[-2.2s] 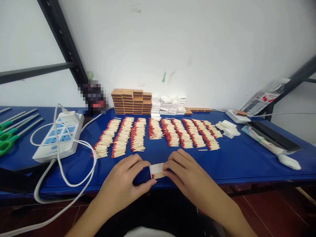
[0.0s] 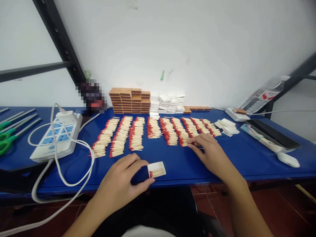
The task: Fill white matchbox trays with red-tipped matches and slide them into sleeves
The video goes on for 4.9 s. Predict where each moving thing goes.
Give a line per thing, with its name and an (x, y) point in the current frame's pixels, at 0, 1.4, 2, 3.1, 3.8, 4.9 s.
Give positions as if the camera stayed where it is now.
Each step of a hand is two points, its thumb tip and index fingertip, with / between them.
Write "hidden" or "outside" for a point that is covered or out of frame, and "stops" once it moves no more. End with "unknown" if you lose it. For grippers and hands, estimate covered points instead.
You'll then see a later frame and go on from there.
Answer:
red-tipped match: (187, 145) (157, 170) hidden hidden hidden hidden
red-tipped match: hidden hidden hidden (186, 148) (186, 148) (157, 168)
right hand: (190, 144)/(189, 145) (161, 166)/(160, 170) (186, 148)/(184, 147) (189, 146)/(187, 148) (189, 146)/(186, 148) (162, 166)/(158, 169)

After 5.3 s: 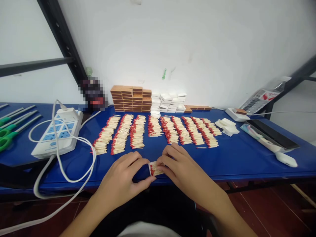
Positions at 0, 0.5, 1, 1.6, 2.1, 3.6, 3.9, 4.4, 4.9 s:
red-tipped match: hidden hidden (173, 146) (159, 162) hidden hidden hidden hidden hidden
red-tipped match: hidden hidden hidden hidden hidden (173, 142) (173, 146) (174, 148) (157, 168)
right hand: (159, 166)/(158, 168) (174, 145)/(173, 146) (177, 144)/(178, 148) (166, 161)/(166, 165) (167, 159)/(166, 162) (177, 141)/(175, 144) (178, 144)/(178, 148) (177, 145)/(178, 149) (161, 168)/(160, 170)

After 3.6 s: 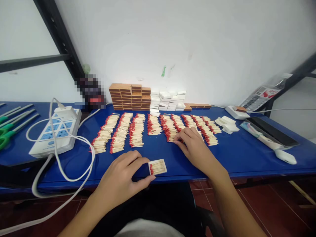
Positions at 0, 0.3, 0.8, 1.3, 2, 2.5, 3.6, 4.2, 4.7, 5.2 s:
red-tipped match: (173, 141) (173, 144) (174, 146) (157, 167) hidden hidden hidden hidden hidden hidden
red-tipped match: hidden hidden hidden hidden hidden hidden (173, 141) (173, 144) (172, 144) (170, 149)
right hand: (177, 140)/(175, 143) (178, 143)/(178, 146) (177, 143)/(178, 147) (161, 167)/(160, 169) (177, 142)/(176, 144) (176, 141)/(177, 145) (178, 141)/(176, 142) (177, 142)/(178, 145) (175, 144)/(177, 146) (173, 146)/(174, 150)

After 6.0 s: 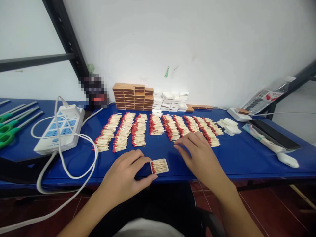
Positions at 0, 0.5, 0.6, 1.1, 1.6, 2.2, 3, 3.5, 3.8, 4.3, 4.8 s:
red-tipped match: hidden (175, 141) (175, 141) (175, 144) (159, 162) hidden hidden hidden hidden hidden hidden
red-tipped match: hidden hidden hidden hidden hidden hidden (175, 142) (175, 144) (176, 145) (171, 152) (159, 165)
right hand: (176, 145)/(174, 146) (180, 141)/(176, 141) (180, 141)/(177, 142) (179, 142)/(179, 145) (164, 161)/(164, 165) (180, 142)/(176, 141) (178, 141)/(178, 144) (177, 142)/(178, 145) (177, 143)/(178, 145) (174, 150)/(175, 153) (162, 164)/(163, 166)

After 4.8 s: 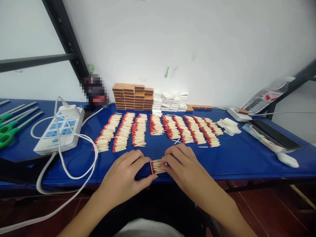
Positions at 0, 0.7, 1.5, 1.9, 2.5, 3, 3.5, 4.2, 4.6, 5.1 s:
red-tipped match: (177, 142) (177, 143) (173, 145) (162, 163) hidden hidden hidden hidden hidden hidden
red-tipped match: hidden hidden hidden hidden hidden (176, 140) (172, 149) (159, 163) hidden hidden
right hand: (162, 164)/(163, 166) (181, 141)/(180, 143) (176, 143)/(178, 146) (167, 162)/(168, 165) (178, 143)/(176, 140) (179, 141)/(175, 141) (174, 147)/(175, 150) (166, 162)/(166, 165) (174, 146)/(171, 147) (178, 141)/(176, 141)

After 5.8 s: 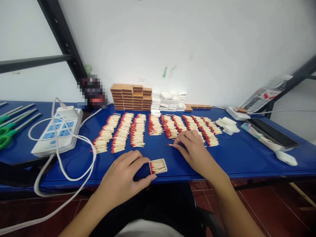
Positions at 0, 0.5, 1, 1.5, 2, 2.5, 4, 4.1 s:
red-tipped match: (172, 145) (172, 145) (172, 147) (157, 165) hidden hidden hidden hidden
right hand: (175, 143)/(175, 146) (174, 145)/(174, 146) (173, 145)/(175, 148) (158, 164)/(159, 166) (177, 141)/(176, 140) stops

